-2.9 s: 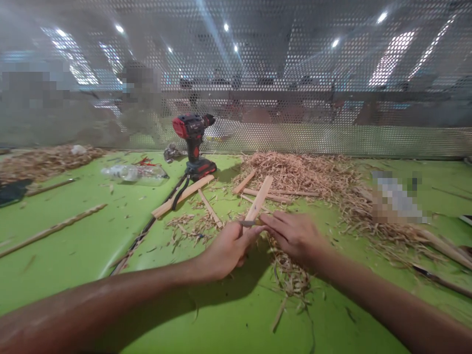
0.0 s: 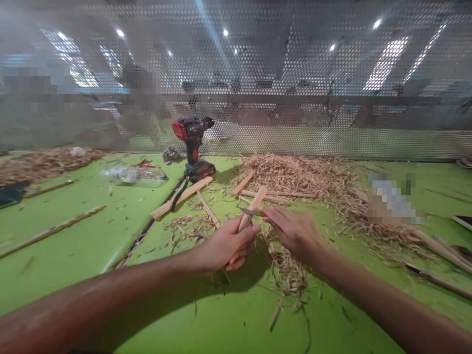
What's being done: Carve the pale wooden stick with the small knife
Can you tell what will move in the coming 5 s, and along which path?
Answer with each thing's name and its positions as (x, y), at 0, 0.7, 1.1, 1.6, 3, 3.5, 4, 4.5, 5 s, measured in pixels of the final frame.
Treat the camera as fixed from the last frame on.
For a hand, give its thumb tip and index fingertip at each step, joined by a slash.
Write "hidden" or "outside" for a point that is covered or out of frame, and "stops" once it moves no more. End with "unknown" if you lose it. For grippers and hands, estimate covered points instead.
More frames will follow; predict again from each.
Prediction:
pale wooden stick: (248, 217) (248, 220) (249, 220) (247, 215) (250, 221) (247, 218) (247, 219) (246, 219) (249, 227)
small carving knife: hidden (268, 206) (310, 184) hidden (309, 185) (257, 216) (265, 207) (270, 204) (319, 183)
left hand: (265, 229)/(250, 235) (264, 238)/(248, 242) (265, 237)/(248, 241) (262, 226)/(246, 237) (264, 232)/(247, 241) (263, 226)/(248, 235) (263, 227)/(247, 237) (258, 228)/(246, 236) (261, 236)/(244, 245)

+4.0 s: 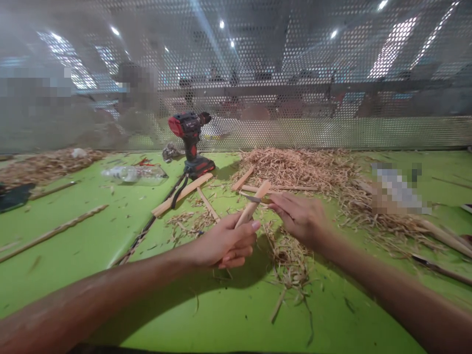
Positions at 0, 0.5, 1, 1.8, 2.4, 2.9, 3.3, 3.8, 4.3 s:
pale wooden stick: (247, 213) (245, 214) (249, 222) (246, 214) (248, 214) (246, 212) (246, 215) (247, 214) (249, 229)
small carving knife: (265, 202) (271, 198) (321, 175) (274, 194) (320, 173) (274, 196) (277, 197) (278, 195) (346, 171)
left hand: (263, 222)/(248, 232) (258, 223)/(246, 231) (261, 231)/(244, 240) (256, 227)/(245, 232) (254, 232)/(244, 235) (254, 227)/(242, 230) (258, 238)/(243, 230) (257, 236)/(242, 228) (253, 252)/(239, 240)
right hand: (271, 206)/(263, 198) (277, 202)/(270, 195) (310, 176)/(304, 176) (280, 200)/(269, 194) (310, 172)/(304, 173) (280, 202)/(267, 195) (283, 200)/(274, 194) (285, 199)/(275, 193) (324, 171)/(312, 172)

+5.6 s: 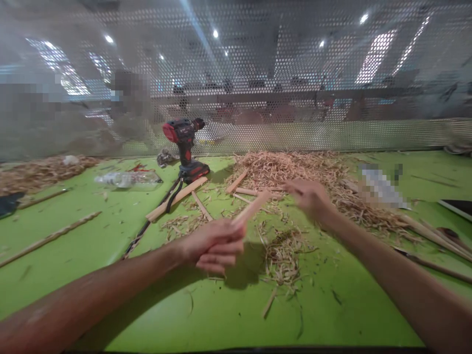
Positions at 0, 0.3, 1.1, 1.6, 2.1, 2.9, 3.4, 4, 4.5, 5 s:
pale wooden stick: (244, 214) (241, 210) (242, 210) (241, 209) (239, 207) (242, 205) (245, 206) (242, 209) (241, 206) (250, 223)
small carving knife: (290, 188) (293, 180) (268, 197) (265, 197) (262, 198) (255, 206) (279, 191) (307, 173) (256, 207) (304, 181)
left hand: (243, 223)/(230, 237) (241, 216)/(229, 231) (243, 213)/(232, 225) (239, 223)/(228, 234) (240, 214)/(228, 226) (243, 213)/(233, 229) (243, 216)/(235, 230) (242, 219)/(230, 232) (243, 213)/(231, 229) (248, 231)/(240, 243)
right hand: (290, 185)/(282, 186) (287, 182)/(280, 180) (274, 198)/(266, 192) unknown

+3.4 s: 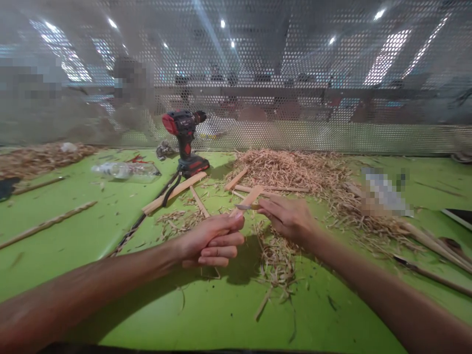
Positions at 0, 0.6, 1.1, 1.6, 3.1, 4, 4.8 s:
pale wooden stick: (243, 206) (240, 208) (239, 205) (247, 223) (249, 224) (236, 209) (234, 209)
small carving knife: (279, 192) (310, 175) (254, 206) (306, 183) (316, 166) (246, 216) (267, 191)
left hand: (240, 215)/(231, 229) (240, 218)/(227, 231) (241, 213)/(227, 228) (245, 232)/(236, 243) (251, 233)/(241, 239) (251, 223)/(244, 224) (248, 216)/(239, 223)

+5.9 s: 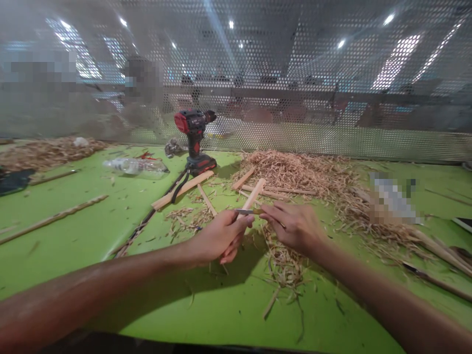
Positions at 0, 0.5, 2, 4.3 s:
pale wooden stick: (247, 206) (248, 207) (242, 190) hidden
small carving knife: (257, 211) (261, 209) (285, 195) (263, 187)
left hand: (255, 217)/(249, 228) (256, 223)/(247, 233) (238, 199)/(239, 199) unknown
right hand: (263, 214)/(259, 209) (274, 205)/(266, 203) (287, 199)/(277, 191) (268, 189)/(261, 182)

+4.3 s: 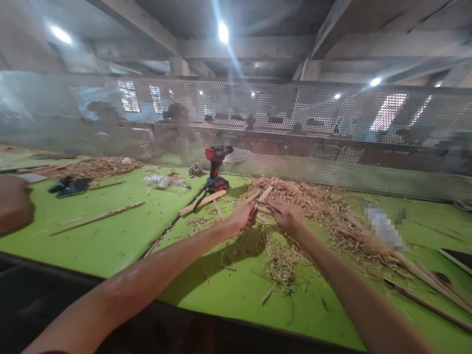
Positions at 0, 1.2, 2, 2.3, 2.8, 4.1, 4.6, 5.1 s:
pale wooden stick: hidden (260, 199) (269, 214) (269, 216) (267, 211) (266, 221) stops
small carving knife: (265, 205) (291, 197) (280, 204) (280, 205) (307, 195) (280, 207) stops
right hand: (269, 206)/(264, 201) (284, 195)/(286, 203) (280, 203)/(278, 206) (283, 203)/(281, 205) (306, 194)/(304, 197) (289, 201)/(289, 205) (282, 204)/(282, 206) (283, 207)/(282, 209)

